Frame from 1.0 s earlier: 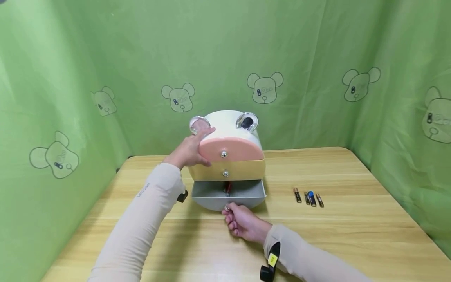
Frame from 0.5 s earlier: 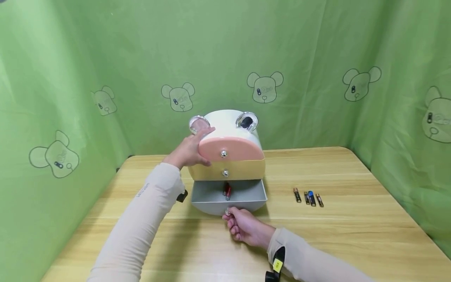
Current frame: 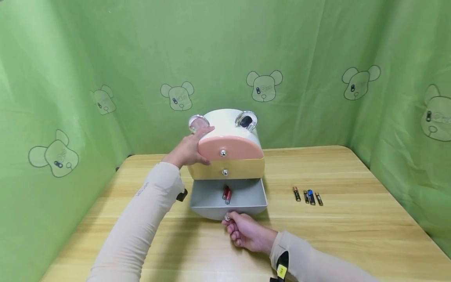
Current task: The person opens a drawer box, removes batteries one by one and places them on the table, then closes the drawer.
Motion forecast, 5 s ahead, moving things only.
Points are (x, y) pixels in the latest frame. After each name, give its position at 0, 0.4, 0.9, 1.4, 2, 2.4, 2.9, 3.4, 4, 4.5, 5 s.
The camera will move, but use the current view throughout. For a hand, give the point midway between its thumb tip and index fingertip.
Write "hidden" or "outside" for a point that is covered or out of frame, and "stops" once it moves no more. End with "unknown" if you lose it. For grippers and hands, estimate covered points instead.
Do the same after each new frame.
bright red battery: (229, 197) (229, 197) (229, 197) (229, 197) (229, 197) (229, 197) hidden hidden hidden (228, 206) (228, 206)
right hand: (236, 218) (236, 223) (236, 225) (236, 225) (236, 231) (231, 231) (227, 209) (228, 197) (231, 198) (235, 201) (236, 203)

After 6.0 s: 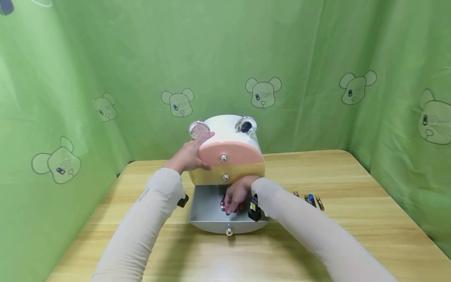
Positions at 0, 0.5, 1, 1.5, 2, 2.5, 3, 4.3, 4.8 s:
bright red battery: (225, 208) (227, 207) (229, 207) (231, 202) (235, 198) (240, 193) (249, 192) (283, 188) (294, 189)
right hand: (241, 213) (243, 212) (240, 209) (242, 206) (246, 201) (251, 197) (260, 196) (293, 192) (303, 192)

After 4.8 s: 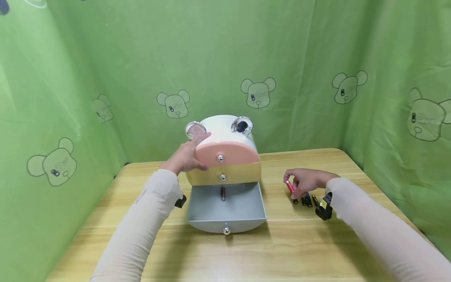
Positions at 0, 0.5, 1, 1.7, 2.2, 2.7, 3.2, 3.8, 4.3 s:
bright red battery: (290, 187) (298, 189) (309, 190) (319, 193) (321, 197) stops
right hand: (299, 190) (306, 192) (316, 194) (328, 197) (329, 200) (329, 201) (329, 201) (329, 196) (314, 190)

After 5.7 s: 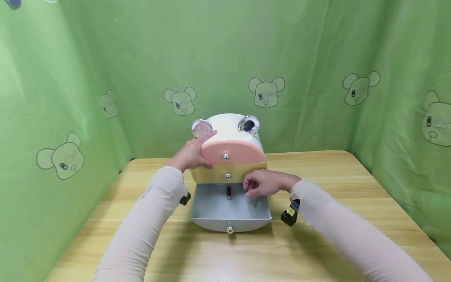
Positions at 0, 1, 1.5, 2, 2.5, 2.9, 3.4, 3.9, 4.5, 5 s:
dark red battery: (228, 192) (228, 192) (231, 198) (229, 196) (232, 200) (234, 203) (236, 207) (231, 202) (231, 199) (234, 197)
right hand: (257, 193) (245, 197) (240, 200) (238, 200) (240, 207) (243, 208) (244, 207) (245, 207) (241, 204) (244, 202)

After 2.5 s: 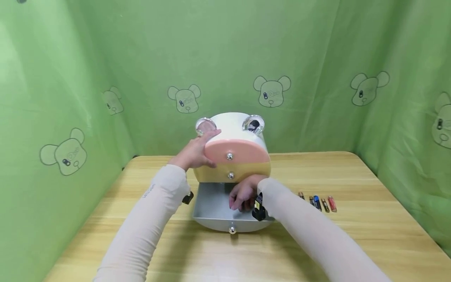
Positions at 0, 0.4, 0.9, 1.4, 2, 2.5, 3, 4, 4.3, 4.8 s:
dark red battery: (235, 200) (237, 203) (239, 208) (234, 203) (234, 199) (238, 197) (246, 196) (262, 191) (267, 189) (276, 188)
right hand: (243, 207) (246, 208) (247, 208) (248, 207) (244, 204) (247, 203) (256, 202) (271, 197) (275, 195) (285, 193)

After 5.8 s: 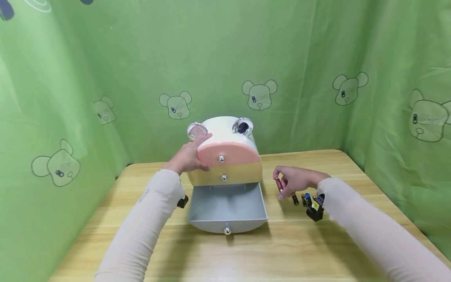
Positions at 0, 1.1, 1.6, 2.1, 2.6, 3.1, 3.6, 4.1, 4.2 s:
dark red battery: (280, 186) (287, 190) (287, 196) (287, 199) (288, 199) (287, 200) (285, 200) hidden hidden
right hand: (287, 188) (294, 192) (295, 196) (295, 201) stops

